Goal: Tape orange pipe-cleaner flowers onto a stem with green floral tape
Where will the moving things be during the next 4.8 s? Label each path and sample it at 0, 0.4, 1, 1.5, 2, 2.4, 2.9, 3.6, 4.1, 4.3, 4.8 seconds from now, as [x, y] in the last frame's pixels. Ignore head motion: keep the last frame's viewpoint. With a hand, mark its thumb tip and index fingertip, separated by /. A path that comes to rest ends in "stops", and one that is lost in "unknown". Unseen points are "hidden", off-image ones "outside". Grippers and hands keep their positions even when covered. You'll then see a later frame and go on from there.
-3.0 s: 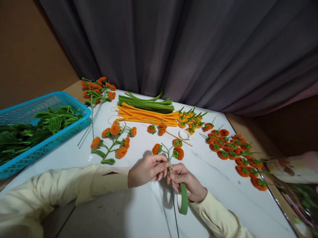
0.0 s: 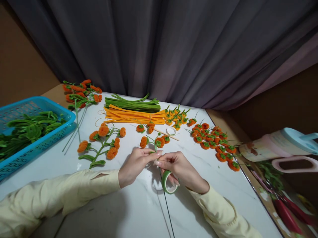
green floral tape roll: [169, 182] [174, 180] [168, 179] [169, 177] [169, 176] [170, 175] [171, 175] [170, 176] stops
small orange pipe-cleaner flower: [141, 128] [141, 128] [141, 128] [141, 128] [141, 128] [141, 128] [144, 108] [141, 104] [153, 119] [157, 126] [156, 136]
left hand: [162, 153]/[162, 158] [162, 154]/[163, 156] [159, 148]/[164, 152] [157, 149]/[162, 152] [156, 147]/[161, 153] [141, 129]/[144, 131] [136, 107]/[136, 110] [146, 114]/[145, 120] [162, 133]/[155, 114] [165, 139]/[161, 123] [159, 144]/[164, 137]
right hand: [155, 161]/[160, 171] [159, 164]/[155, 168] [157, 160]/[156, 166] [158, 160]/[157, 166] [159, 158]/[158, 164] [160, 158]/[159, 164] [160, 157]/[159, 164] [160, 159]/[158, 165] stops

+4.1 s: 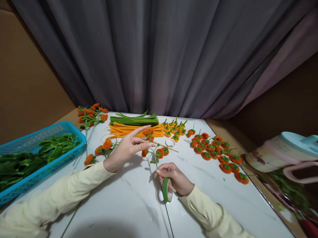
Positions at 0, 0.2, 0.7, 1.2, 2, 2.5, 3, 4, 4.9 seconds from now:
small orange pipe-cleaner flower: [149, 132] [152, 138] [151, 147] [154, 148] [142, 124] [163, 139] [159, 140] [153, 142] [153, 142]
small orange pipe-cleaner flower: [149, 140] [149, 140] [149, 140] [149, 140] [149, 140] [149, 140] [149, 141] [150, 141] [144, 135]
left hand: [153, 143]/[149, 127] [156, 148]/[154, 135] [153, 153]/[156, 147] [154, 154]/[157, 139] [147, 127]/[145, 122] [160, 142]/[161, 143] [170, 147]/[170, 149] [148, 134]/[150, 137] [147, 133]/[150, 130]

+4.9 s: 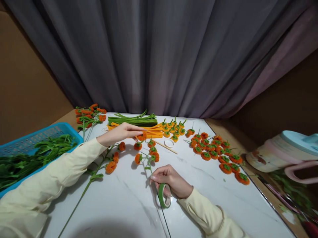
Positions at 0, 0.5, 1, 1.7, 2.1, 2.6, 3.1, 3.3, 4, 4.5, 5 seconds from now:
flower stem with orange blooms: [151, 170] [151, 170] [151, 170] [153, 175] [153, 175] [152, 173] [150, 170] [148, 168] [146, 177] stops
green floral tape roll: [164, 196] [164, 195] [164, 196] [167, 198] [168, 201] [167, 199] [162, 195] [159, 192] [160, 198] [160, 199] [163, 200]
small orange pipe-cleaner flower: [142, 136] [149, 151] [143, 139] hidden hidden hidden [144, 147] stops
large orange pipe-cleaner flower: hidden hidden hidden hidden [217, 160] [177, 149] [96, 124] [111, 130] [144, 159] [144, 166] [144, 169]
left hand: [144, 134]/[147, 130] [149, 151]/[151, 144] [145, 137]/[148, 136] [211, 163]/[207, 169] [208, 158]/[215, 159] [166, 156]/[181, 142] [93, 125]/[101, 121] [112, 130]/[113, 128] [147, 158]/[141, 158] [149, 166]/[146, 162] [148, 171]/[145, 169]
right hand: [152, 177]/[151, 183] [152, 176]/[150, 183] [152, 177]/[151, 183] [152, 180]/[151, 186] [154, 183]/[151, 185] [152, 182]/[152, 186] [149, 176]/[151, 184] [147, 174]/[149, 183] [144, 180]/[146, 183] [143, 182]/[145, 186] [145, 184]/[149, 191]

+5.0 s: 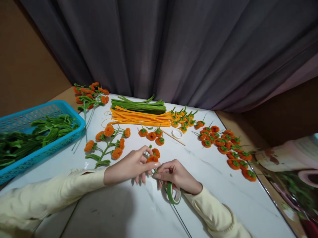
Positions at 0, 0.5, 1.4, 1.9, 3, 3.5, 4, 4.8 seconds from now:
flower stem with orange blooms: [154, 170] [158, 164] [155, 167] [156, 169] [158, 168] [159, 168] [159, 169] [154, 160]
green floral tape roll: [173, 193] [174, 190] [168, 194] [166, 200] [170, 200] [170, 202] [170, 205] [166, 188]
large orange pipe-cleaner flower: [153, 160] [159, 152] [155, 157] [157, 159] [158, 158] [159, 157] [159, 159] [154, 150]
left hand: [159, 163]/[153, 159] [156, 164]/[157, 166] [155, 165]/[152, 169] [156, 167]/[154, 172] [159, 169]/[149, 175] [161, 170]/[164, 177] [160, 173]/[162, 180] [158, 161]/[158, 168]
right hand: [154, 175]/[157, 182] [157, 166]/[159, 173] [153, 173]/[152, 180] [156, 176]/[157, 190] [157, 175]/[159, 190] [160, 175]/[158, 186] [159, 176]/[158, 183] [151, 163]/[158, 166]

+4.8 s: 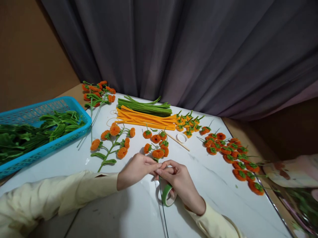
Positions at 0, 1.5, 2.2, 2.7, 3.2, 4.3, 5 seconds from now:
flower stem with orange blooms: [158, 164] [165, 175] [171, 184] [159, 166] [162, 167] [163, 167] [165, 171]
green floral tape roll: [169, 194] [182, 212] [182, 225] [169, 204] [178, 205] [179, 208] [184, 211]
large orange pipe-cleaner flower: [158, 153] [158, 163] [189, 182] [172, 143] [167, 146] [163, 155] [165, 160]
left hand: [162, 165]/[161, 172] [166, 174]/[149, 189] [172, 189]/[163, 199] [167, 164]/[157, 176] [167, 170]/[156, 180] [168, 167]/[161, 182] [169, 174]/[155, 189]
right hand: [155, 167]/[161, 170] [164, 184]/[158, 189] [164, 200]/[166, 210] [156, 172]/[153, 182] [159, 180]/[156, 184] [159, 175]/[158, 184] [164, 182]/[161, 191]

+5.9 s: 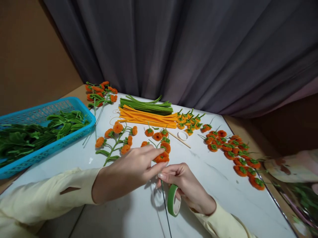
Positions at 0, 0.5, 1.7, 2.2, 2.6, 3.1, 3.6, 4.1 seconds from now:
flower stem with orange blooms: [160, 167] [163, 169] [168, 169] [169, 167] [172, 166] [169, 166] [167, 166] [171, 173]
green floral tape roll: [174, 200] [175, 198] [179, 201] [180, 201] [183, 199] [181, 201] [187, 205] [200, 231]
large orange pipe-cleaner flower: [161, 157] [161, 160] [166, 158] [165, 167] [173, 154] [174, 156] [174, 160] [183, 180]
left hand: [162, 162]/[164, 154] [163, 167]/[166, 161] [160, 161]/[163, 151] [155, 163]/[161, 160] [159, 160]/[158, 144] [172, 165]/[170, 168] [173, 172]/[166, 174] [184, 185]/[174, 181]
right hand: [158, 172]/[157, 183] [160, 170]/[159, 180] [166, 169]/[164, 178] [168, 170]/[166, 178] [171, 166]/[169, 174] [169, 167]/[166, 177] [170, 176]/[166, 183] [174, 189]/[168, 190]

